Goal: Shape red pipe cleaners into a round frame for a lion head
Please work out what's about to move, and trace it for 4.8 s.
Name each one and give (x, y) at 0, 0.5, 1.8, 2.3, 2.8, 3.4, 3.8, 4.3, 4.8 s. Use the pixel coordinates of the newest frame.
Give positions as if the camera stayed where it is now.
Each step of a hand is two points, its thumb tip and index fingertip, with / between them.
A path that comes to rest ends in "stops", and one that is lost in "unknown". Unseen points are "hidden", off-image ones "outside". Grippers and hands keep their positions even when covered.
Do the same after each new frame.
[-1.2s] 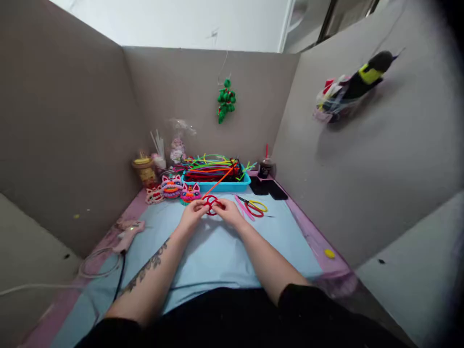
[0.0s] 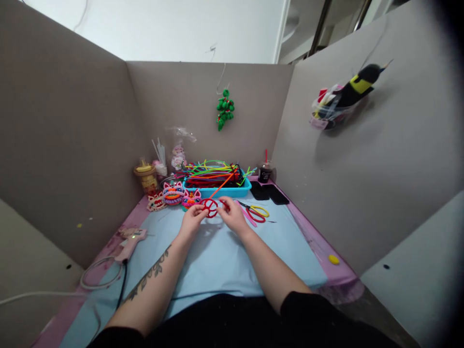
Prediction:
red pipe cleaner wheel frame: (210, 208) (201, 208) (202, 208) (210, 209) (211, 212) (209, 212) (210, 218) stops
short red pipe cleaner: hidden (226, 221) (225, 223) (222, 209) hidden hidden hidden hidden hidden
left hand: (209, 210)/(205, 209) (200, 206)/(196, 206) (201, 205)/(197, 206) (207, 210)/(205, 208) (210, 212)/(209, 209) (209, 213)/(206, 204) (209, 213)/(208, 212) (208, 214)/(210, 207) (211, 215)/(211, 208)
right hand: (221, 207)/(222, 202) (221, 207)/(219, 205) (220, 209)/(217, 208) (219, 210)/(215, 210) (217, 216)/(213, 218) (217, 215)/(213, 217) stops

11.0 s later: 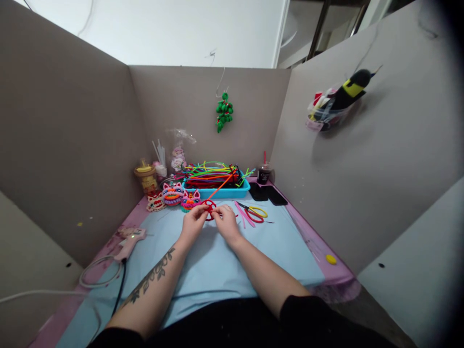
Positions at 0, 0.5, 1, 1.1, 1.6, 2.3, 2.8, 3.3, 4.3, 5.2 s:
short red pipe cleaner: (235, 216) (237, 218) (234, 212) (235, 210) (229, 207) (222, 203) (220, 203) (219, 206) (218, 207) (215, 205)
right hand: (215, 212)/(212, 214) (215, 214)/(213, 216) (214, 212)/(212, 213) (214, 212)/(212, 213) (215, 211)/(213, 212) (228, 204)/(223, 201) (222, 204)/(223, 205) (220, 206)/(222, 210) (208, 220)/(209, 210) (213, 214)/(210, 215)

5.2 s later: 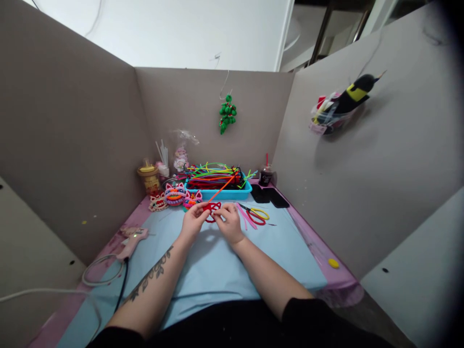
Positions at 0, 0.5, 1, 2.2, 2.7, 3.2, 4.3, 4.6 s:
short red pipe cleaner: (218, 206) (211, 219) (220, 219) (224, 210) (221, 205) (220, 203) stops
right hand: (215, 215)/(212, 216) (211, 223)/(212, 224) (218, 210)/(215, 211) (213, 217)/(210, 213) (213, 213)/(210, 213) (215, 209)/(214, 213) (215, 213)/(217, 215) (216, 214)/(216, 215)

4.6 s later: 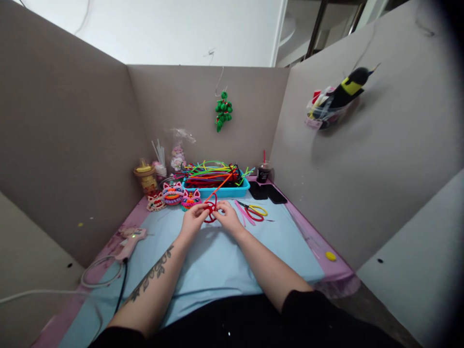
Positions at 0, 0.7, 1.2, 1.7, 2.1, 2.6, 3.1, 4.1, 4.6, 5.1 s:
left hand: (210, 211)/(208, 206) (211, 211)/(209, 207) (213, 214)/(210, 209) (212, 214)/(210, 207) (209, 211)/(210, 206) (209, 212)/(209, 205) (210, 212)/(210, 213) (213, 213)/(213, 215) stops

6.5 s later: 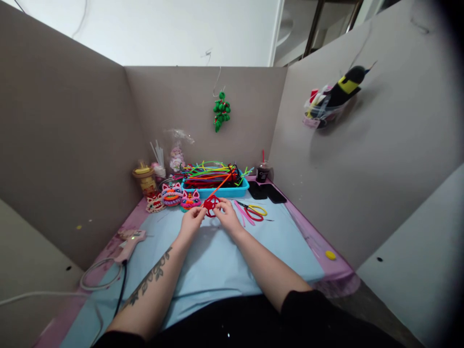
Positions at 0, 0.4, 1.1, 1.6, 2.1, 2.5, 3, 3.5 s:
red pipe cleaner wheel frame: (212, 207) (210, 216) (210, 216) (211, 215) (210, 213) (209, 211) (209, 211) (213, 209)
left hand: (206, 208)/(206, 212) (208, 212)/(206, 205) (209, 212)/(204, 207) (210, 214)/(206, 206) (211, 216)/(205, 205) (213, 215)/(205, 207) (212, 218)/(207, 205) (208, 214)/(204, 201)

